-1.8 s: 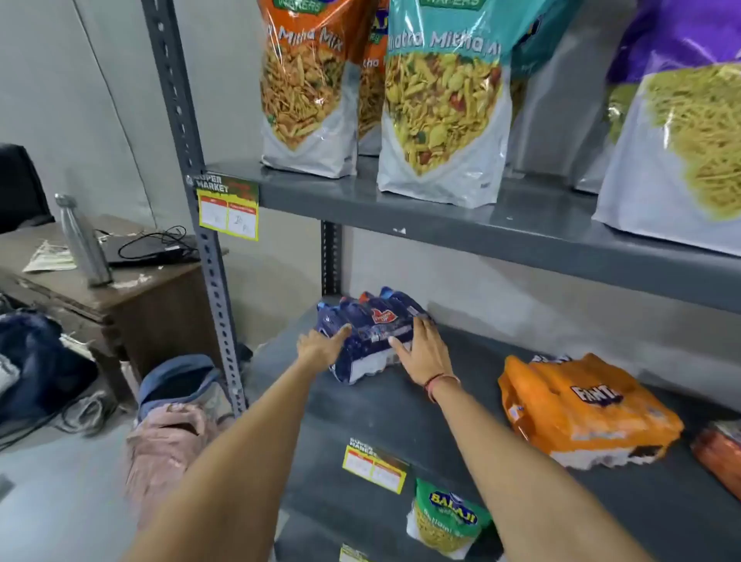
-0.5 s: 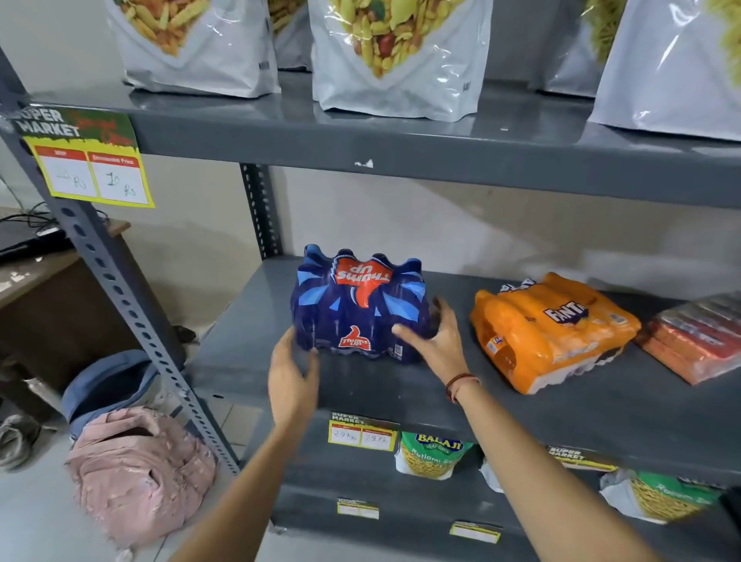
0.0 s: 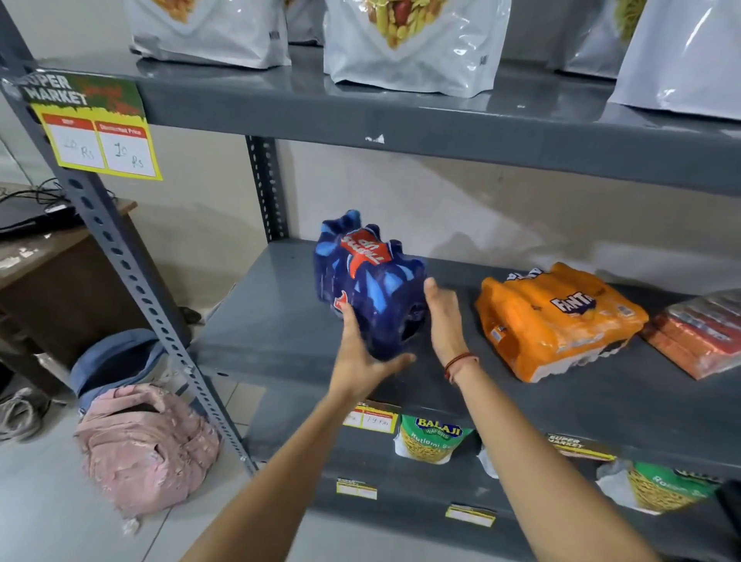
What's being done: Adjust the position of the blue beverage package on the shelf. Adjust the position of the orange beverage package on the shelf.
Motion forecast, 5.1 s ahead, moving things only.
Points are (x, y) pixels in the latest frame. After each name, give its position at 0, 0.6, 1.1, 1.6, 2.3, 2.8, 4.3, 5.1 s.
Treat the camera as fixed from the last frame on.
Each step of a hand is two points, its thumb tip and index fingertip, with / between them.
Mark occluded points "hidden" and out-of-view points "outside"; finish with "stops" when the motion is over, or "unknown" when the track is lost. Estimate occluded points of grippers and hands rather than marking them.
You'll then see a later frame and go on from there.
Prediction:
blue Thums Up bottle pack: (370, 284) (379, 287) (367, 281) (347, 306) (339, 321) (332, 320) stops
orange Fanta bottle pack: (559, 320) (559, 320) (559, 320) (559, 320) (559, 320) (559, 320) (591, 355) (603, 344)
left hand: (416, 358)/(350, 298) (328, 306)/(309, 289) (334, 306)/(315, 290) (309, 333)/(294, 312) (295, 351)/(284, 327) (424, 408)/(423, 405) (577, 404)/(528, 352) (716, 423)/(601, 353)
right hand: (423, 276)/(411, 290) (415, 297)/(458, 283) (395, 318)/(423, 291) (387, 350)/(414, 325) (382, 367)/(410, 339) (500, 341)/(510, 329) (639, 415)/(666, 377) (702, 339)/(652, 338)

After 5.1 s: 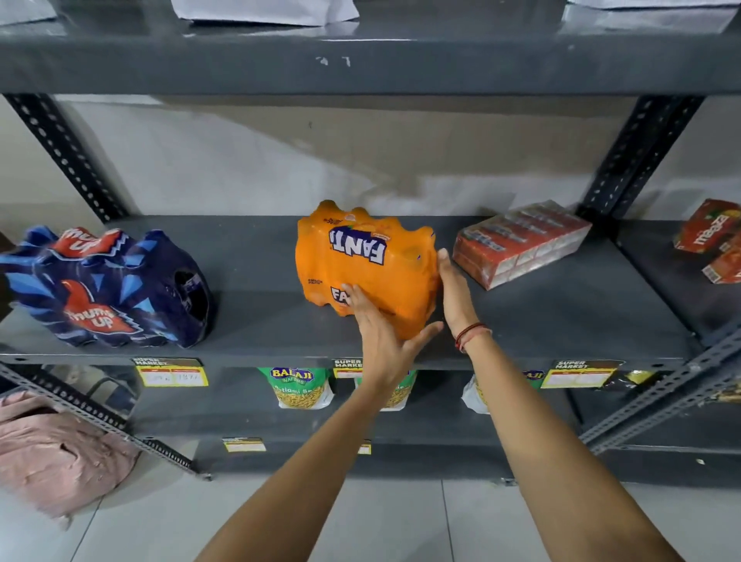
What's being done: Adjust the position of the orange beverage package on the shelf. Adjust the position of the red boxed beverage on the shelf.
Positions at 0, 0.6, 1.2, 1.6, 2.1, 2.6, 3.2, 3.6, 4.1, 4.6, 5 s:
orange Fanta bottle pack: (367, 269) (332, 259) (333, 259) (333, 278) (332, 287) (322, 288) stops
red Maaza juice carton pack: (521, 243) (521, 243) (521, 243) (521, 243) (521, 243) (521, 243) (504, 243) (511, 247) (535, 275) (538, 275) (549, 280)
left hand: (441, 321)/(356, 278) (259, 284)/(252, 281) (292, 292)/(271, 277) (285, 318)/(265, 295) (283, 326)/(265, 301) (337, 340)/(305, 317) (520, 237)/(469, 234) (522, 245)/(478, 229) (503, 290)/(479, 261) (591, 326)/(513, 264) (611, 355)/(542, 270)
right hand: (438, 250)/(419, 258) (315, 330)/(324, 300) (370, 278)/(399, 259) (375, 305)/(402, 284) (375, 312)/(405, 291) (389, 312)/(416, 284) (546, 225)/(575, 216) (551, 234)/(590, 230) (578, 303)/(626, 294) (653, 244)/(622, 262) (666, 316)/(627, 311)

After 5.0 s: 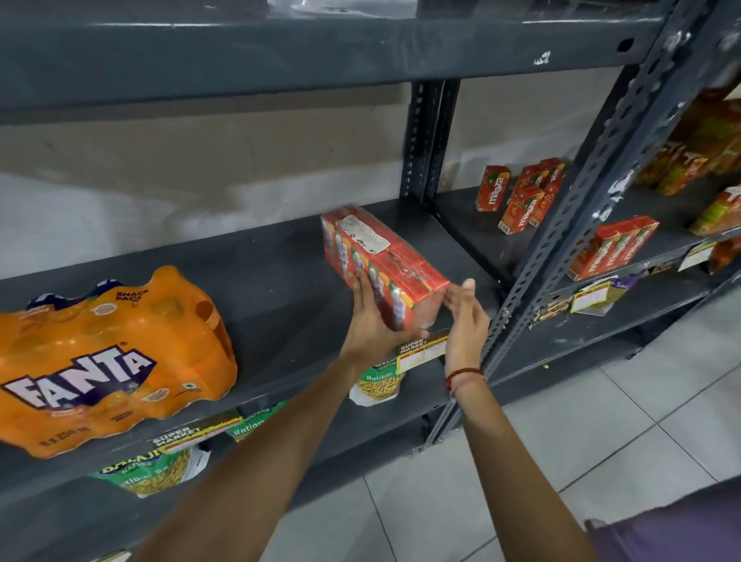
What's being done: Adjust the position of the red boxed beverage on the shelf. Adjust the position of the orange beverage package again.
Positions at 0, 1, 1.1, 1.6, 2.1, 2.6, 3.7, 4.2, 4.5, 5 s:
orange Fanta bottle pack: (106, 362) (106, 362) (106, 362) (106, 362) (106, 362) (106, 362) (106, 362) (106, 362) (112, 361) (152, 352)
red Maaza juice carton pack: (383, 269) (347, 268) (344, 265) (362, 278) (372, 299) (400, 293) (414, 284) (432, 278) stops
left hand: (434, 333)/(364, 265) (345, 321)/(298, 299) (332, 319)/(292, 294) (323, 313)/(298, 295) (324, 339)/(300, 318) (358, 328)/(333, 305) (342, 350)/(314, 325) (17, 456)/outside (56, 433)/(30, 412) (99, 421)/(71, 402)
right hand: (464, 285)/(438, 287) (382, 203)/(404, 210) (377, 204)/(383, 214) (417, 254)/(424, 254) (432, 286)/(451, 280) (463, 276)/(477, 274) (479, 291)/(485, 294) (188, 400)/(227, 355) (185, 388)/(221, 348) (219, 377)/(252, 338)

